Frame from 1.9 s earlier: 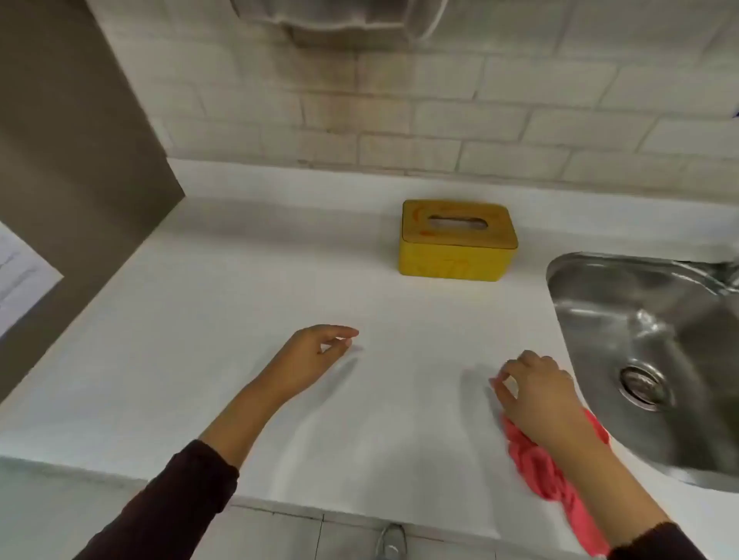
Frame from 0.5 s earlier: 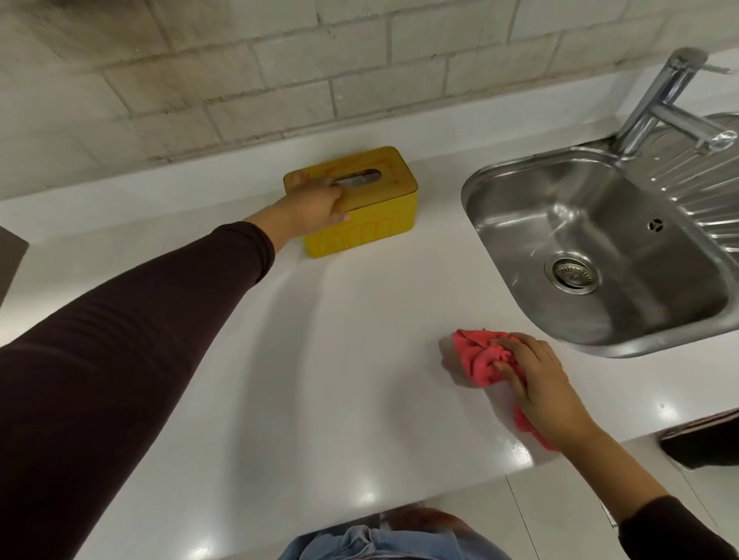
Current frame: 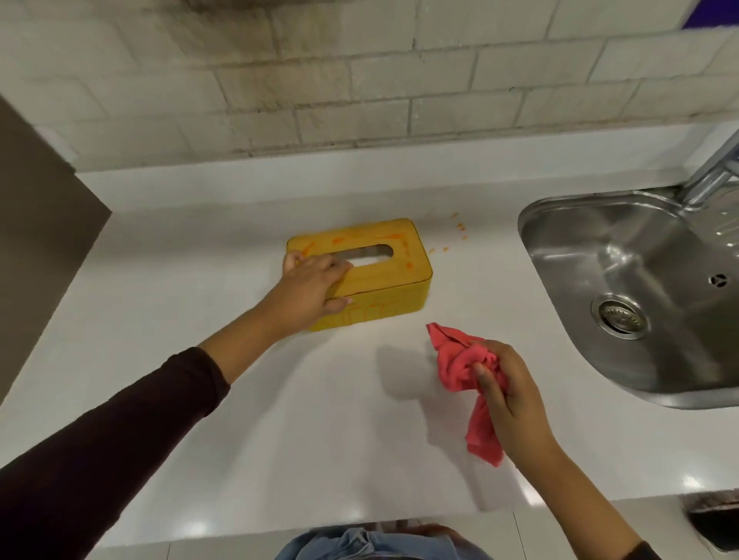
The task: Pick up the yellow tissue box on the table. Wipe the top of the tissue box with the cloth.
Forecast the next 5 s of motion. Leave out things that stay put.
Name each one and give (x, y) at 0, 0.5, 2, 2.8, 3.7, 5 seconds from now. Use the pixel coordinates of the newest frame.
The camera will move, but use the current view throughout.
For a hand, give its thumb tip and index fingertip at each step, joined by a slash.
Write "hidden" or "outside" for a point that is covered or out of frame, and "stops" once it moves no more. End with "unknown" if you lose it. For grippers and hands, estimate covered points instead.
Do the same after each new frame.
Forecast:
yellow tissue box: (360, 272) (253, 342) (207, 355) (219, 357) stops
pink-red cloth: (469, 374) (367, 382) (354, 327) (315, 299) (293, 303) (221, 327)
left hand: (351, 299)/(350, 268) (274, 391)/(266, 351) (228, 419)/(148, 327) (231, 416)/(156, 326) stops
right hand: (480, 359)/(466, 348) (379, 365)/(362, 360) (344, 334)/(332, 326) (301, 296)/(296, 295) (285, 298)/(281, 302) (212, 332)/(215, 326)

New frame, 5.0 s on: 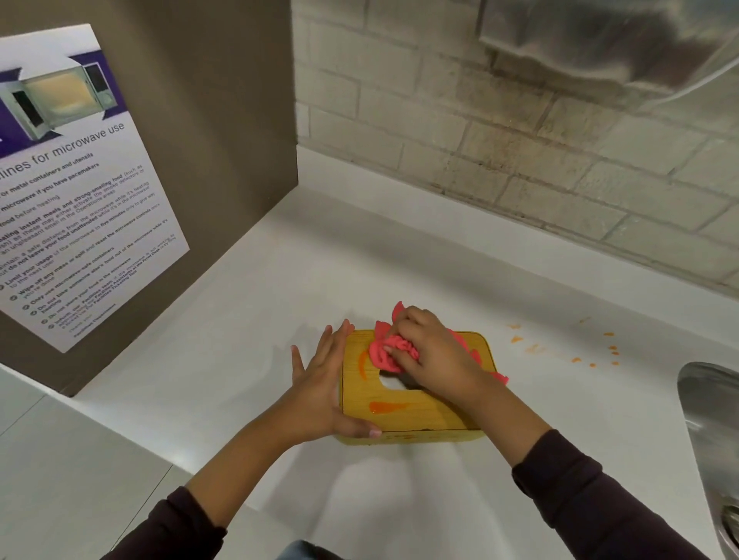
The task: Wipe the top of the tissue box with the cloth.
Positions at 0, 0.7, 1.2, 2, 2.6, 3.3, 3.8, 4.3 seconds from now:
yellow tissue box: (416, 387) (415, 388) (414, 391) (429, 390) (447, 399) (456, 403) (448, 398) (448, 398)
pink-red cloth: (398, 346) (386, 350) (375, 350) (367, 393) (482, 408) (415, 416) (417, 416) (430, 403)
left hand: (387, 436)/(351, 319) (386, 435)/(343, 317) (385, 446)/(334, 312) (378, 454)/(337, 311) (379, 449)/(346, 314) (380, 449)/(345, 314) (364, 421)/(347, 299) (432, 435)/(424, 421)
right hand: (387, 346)/(389, 341) (377, 351)/(380, 348) (363, 336)/(366, 339) (347, 390)/(358, 378) (469, 417)/(479, 417) (401, 424)/(393, 414) (449, 372)/(410, 364) (444, 357)/(411, 333)

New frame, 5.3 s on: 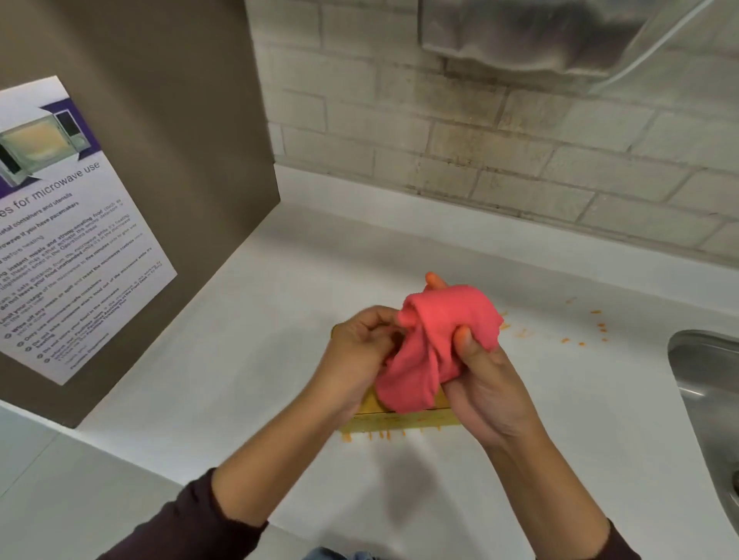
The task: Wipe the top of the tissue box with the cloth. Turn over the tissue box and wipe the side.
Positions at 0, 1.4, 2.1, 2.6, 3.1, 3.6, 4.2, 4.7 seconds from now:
yellow tissue box: (406, 387) (369, 373) (312, 377) (311, 377) (316, 381) (311, 379) (321, 378) (320, 379)
pink-red cloth: (434, 341) (517, 399) (393, 324) (382, 328) (386, 327) (386, 331) (375, 337) (374, 350)
left hand: (400, 335)/(414, 327) (344, 346)/(354, 340) (305, 343)/(321, 334) (308, 344)/(322, 339) (312, 346)/(325, 335) (310, 346)/(325, 337) stops
right hand: (453, 319)/(422, 282) (541, 372)/(530, 359) (378, 322)/(390, 300) (377, 342)/(378, 309) (386, 327)/(387, 299) (392, 340)/(379, 309) (377, 343)/(367, 316) (377, 358)/(368, 329)

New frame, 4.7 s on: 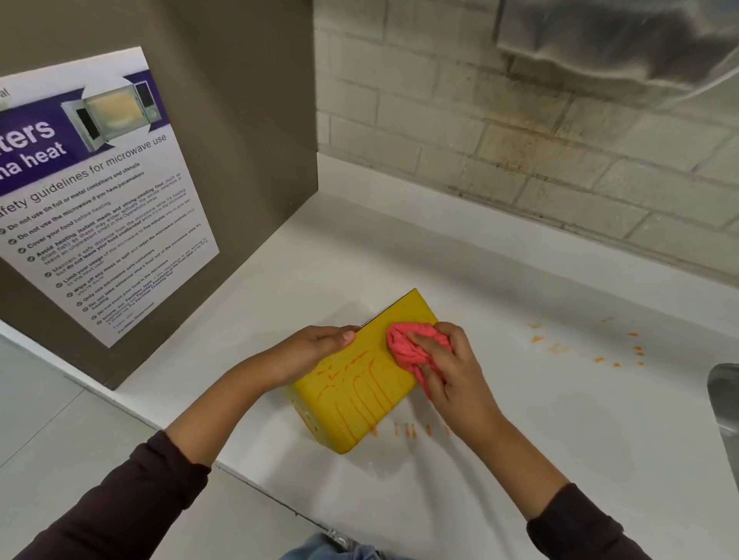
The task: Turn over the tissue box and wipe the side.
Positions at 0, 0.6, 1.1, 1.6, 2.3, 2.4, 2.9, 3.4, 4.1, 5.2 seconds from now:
pink-red cloth: (415, 348) (413, 356) (377, 370) (371, 360) (352, 373) (359, 382) (347, 370) (353, 367) (340, 370) (453, 406)
left hand: (351, 331)/(368, 330) (355, 335)/(370, 329) (359, 329)/(364, 337) (359, 329)/(361, 337) (363, 327)/(363, 344) (363, 327)/(363, 343) (365, 327)/(363, 343) (362, 324)/(362, 339) (360, 319)/(357, 339) (357, 315)/(356, 336)
right hand: (417, 356)/(409, 327) (416, 368)/(407, 336) (382, 386)/(369, 353) (367, 375)/(363, 338) (354, 387)/(345, 352) (366, 396)/(351, 363) (349, 385)/(335, 347) (360, 379)/(340, 348) (349, 376)/(322, 357) (475, 381)/(467, 373)

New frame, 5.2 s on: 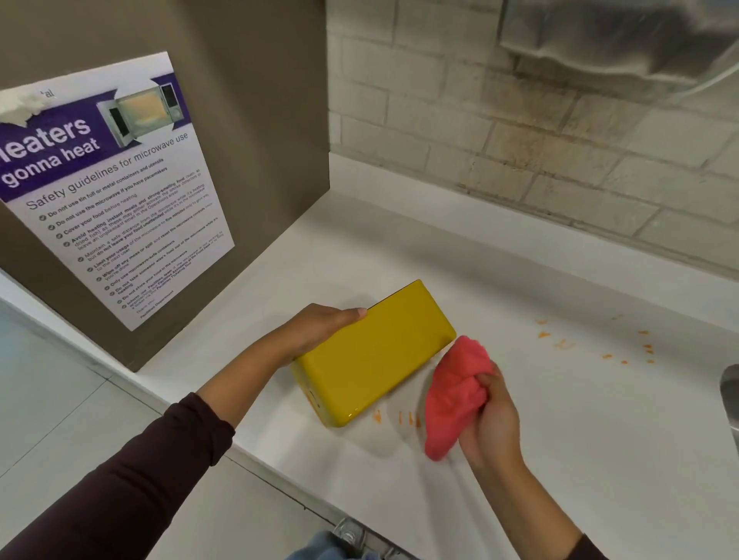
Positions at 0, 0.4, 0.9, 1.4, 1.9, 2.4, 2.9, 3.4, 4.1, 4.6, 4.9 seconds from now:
pink-red cloth: (455, 393) (434, 384) (383, 440) (494, 382) (467, 396) (473, 372) (405, 312) (402, 323) (417, 318) (382, 329) (393, 305)
left hand: (363, 304)/(361, 324) (365, 308)/(362, 324) (364, 298)/(358, 313) (353, 328)/(365, 303) (371, 314)/(382, 307) (325, 287)/(352, 309) (302, 287)/(347, 310) (307, 286)/(353, 307) (307, 291)/(352, 306) (311, 293)/(354, 306) (310, 294)/(356, 299)
right hand: (476, 370)/(469, 360) (455, 360)/(453, 355) (376, 402)/(396, 421) (518, 367)/(503, 345) (505, 364)/(485, 361) (476, 357)/(481, 330) (405, 318)/(407, 281) (393, 337)/(400, 295) (410, 318)/(411, 289) (379, 335)/(379, 298) (385, 300)/(385, 275)

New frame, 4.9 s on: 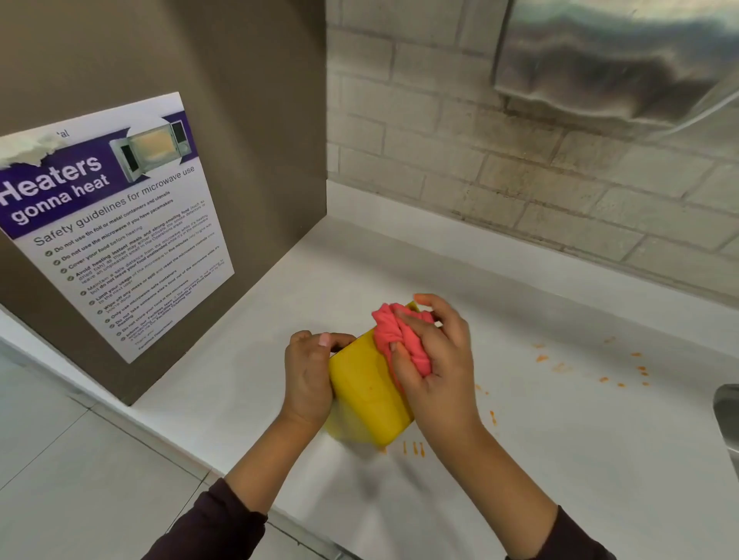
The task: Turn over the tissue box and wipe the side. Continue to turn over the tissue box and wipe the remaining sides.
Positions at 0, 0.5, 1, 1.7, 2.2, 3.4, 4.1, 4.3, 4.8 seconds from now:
yellow tissue box: (380, 376) (383, 379) (378, 372) (374, 363) (372, 360) (387, 355) (354, 378) (344, 374) (312, 382)
pink-red cloth: (402, 337) (388, 367) (373, 346) (377, 441) (484, 403) (487, 404) (476, 397) (478, 391) (453, 378)
left hand: (317, 327)/(363, 331) (325, 343)/(364, 347) (331, 338)/(356, 363) (316, 327)/(352, 332) (309, 332)/(348, 331) (353, 384)/(365, 350) (327, 338)/(337, 383) (332, 331)/(335, 369) (281, 353)/(304, 368)
right hand: (395, 333)/(392, 307) (384, 376)/(380, 341) (363, 343)/(351, 315) (372, 450)/(351, 436) (496, 362)/(479, 353) (526, 356)/(507, 347) (521, 367)/(498, 348) (507, 378)/(502, 356) (471, 363)/(447, 325)

